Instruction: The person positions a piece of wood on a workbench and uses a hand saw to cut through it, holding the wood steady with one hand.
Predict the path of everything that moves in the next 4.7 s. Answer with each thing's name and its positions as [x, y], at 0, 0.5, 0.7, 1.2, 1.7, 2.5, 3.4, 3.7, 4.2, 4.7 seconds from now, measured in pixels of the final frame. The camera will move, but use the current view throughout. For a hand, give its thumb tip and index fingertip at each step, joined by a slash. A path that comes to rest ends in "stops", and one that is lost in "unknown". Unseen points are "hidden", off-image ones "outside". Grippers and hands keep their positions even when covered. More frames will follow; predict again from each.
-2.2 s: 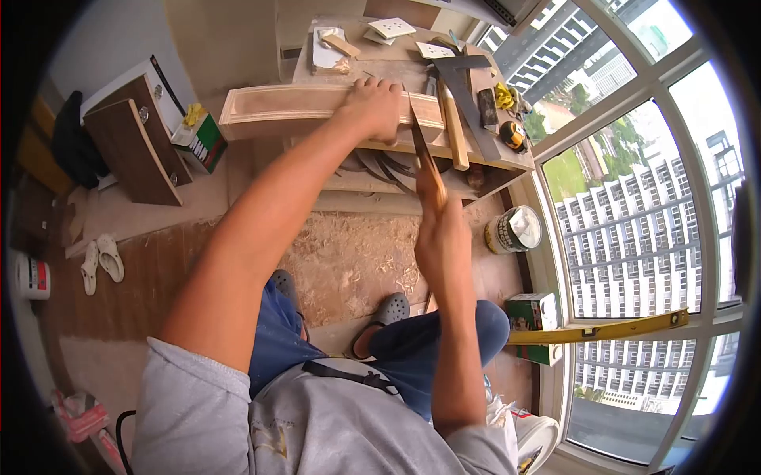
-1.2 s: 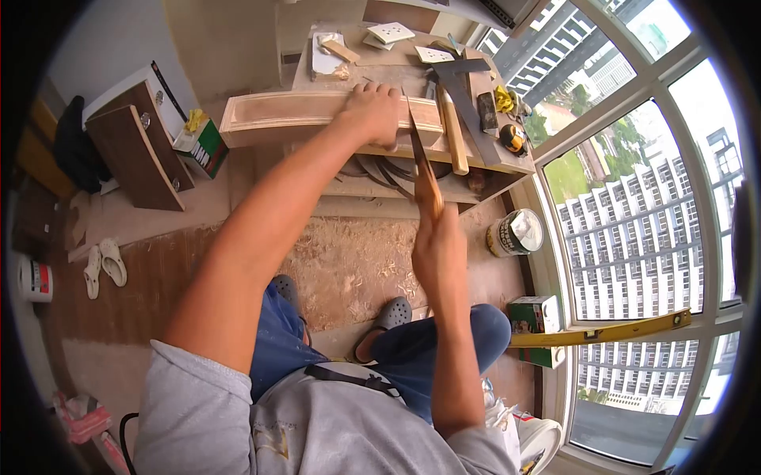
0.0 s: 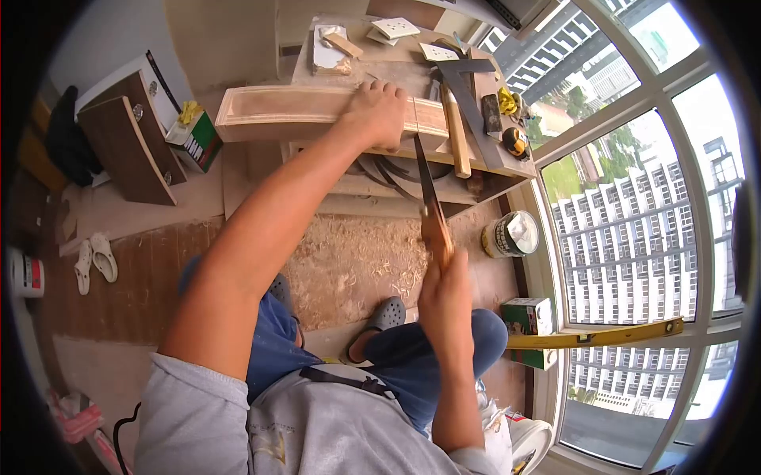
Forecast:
hand saw with wooden handle: [432, 211] [429, 215] [425, 136] [421, 138] [422, 140] [430, 223] [422, 171] [422, 151] [423, 150] [420, 142]
right hand: [434, 254]/[441, 259] [426, 249]/[438, 249] [425, 164]/[438, 169] [422, 161]/[433, 169] [418, 168]/[429, 175] [427, 263]/[438, 263] [421, 214]/[432, 218] [419, 186]/[431, 192] [422, 184]/[431, 181] [420, 176]/[431, 180]

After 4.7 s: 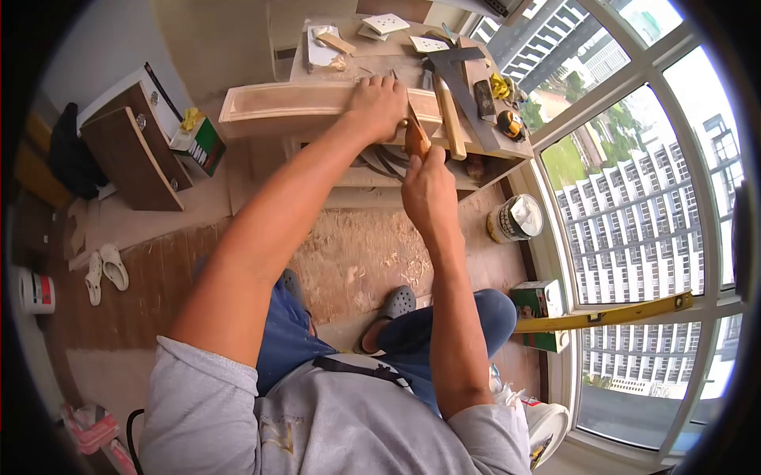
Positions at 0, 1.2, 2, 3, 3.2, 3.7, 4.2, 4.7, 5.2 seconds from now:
hand saw with wooden handle: [415, 126] [423, 174] [416, 131] [414, 129] [418, 155] [417, 139] stops
left hand: [385, 124]/[391, 90] [391, 127]/[391, 83] [389, 128]/[390, 85] [388, 123]/[392, 85] [389, 122]/[395, 87] [391, 121]/[394, 86] [391, 126]/[408, 80] stops
right hand: [417, 158]/[428, 162] [426, 216]/[438, 220] [418, 160]/[429, 168] [417, 160]/[429, 163] [417, 193]/[430, 196] [418, 173]/[429, 179] [417, 174]/[428, 177] [417, 178]/[428, 183] [417, 182]/[429, 184]

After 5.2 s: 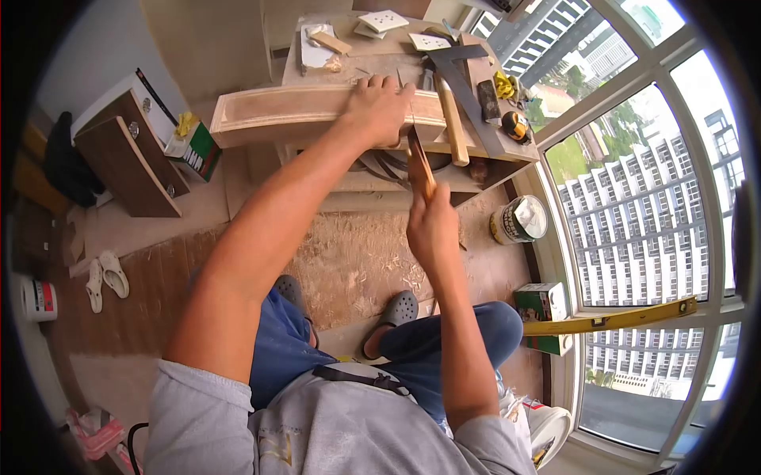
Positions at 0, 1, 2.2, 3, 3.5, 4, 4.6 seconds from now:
hand saw with wooden handle: [419, 152] [421, 164] [429, 221] [419, 151] [420, 151] [420, 150] [425, 188]
right hand: [418, 192]/[431, 194] [422, 205]/[434, 205] [428, 262]/[440, 262] [416, 186]/[430, 189] [418, 184]/[431, 188] [417, 183]/[430, 187] [425, 232]/[438, 233]

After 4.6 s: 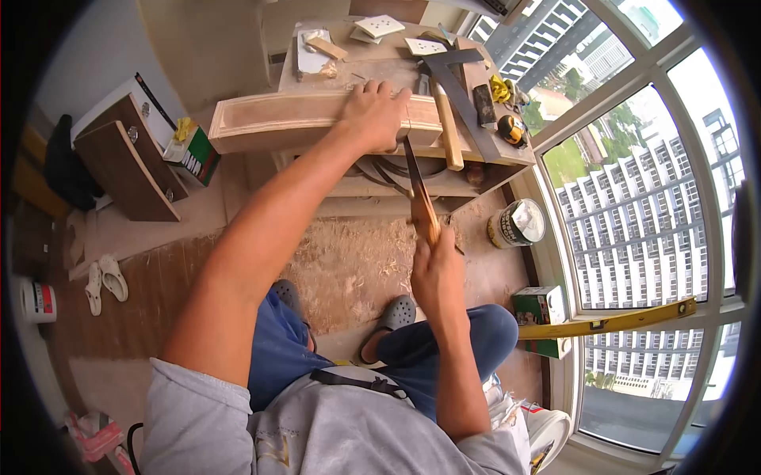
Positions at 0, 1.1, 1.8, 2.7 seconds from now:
hand saw with wooden handle: [420, 194] [422, 230] [413, 164] [416, 169]
right hand: [420, 238]/[433, 238] [420, 269]/[432, 269] [412, 197]/[426, 200] [415, 208]/[428, 209]

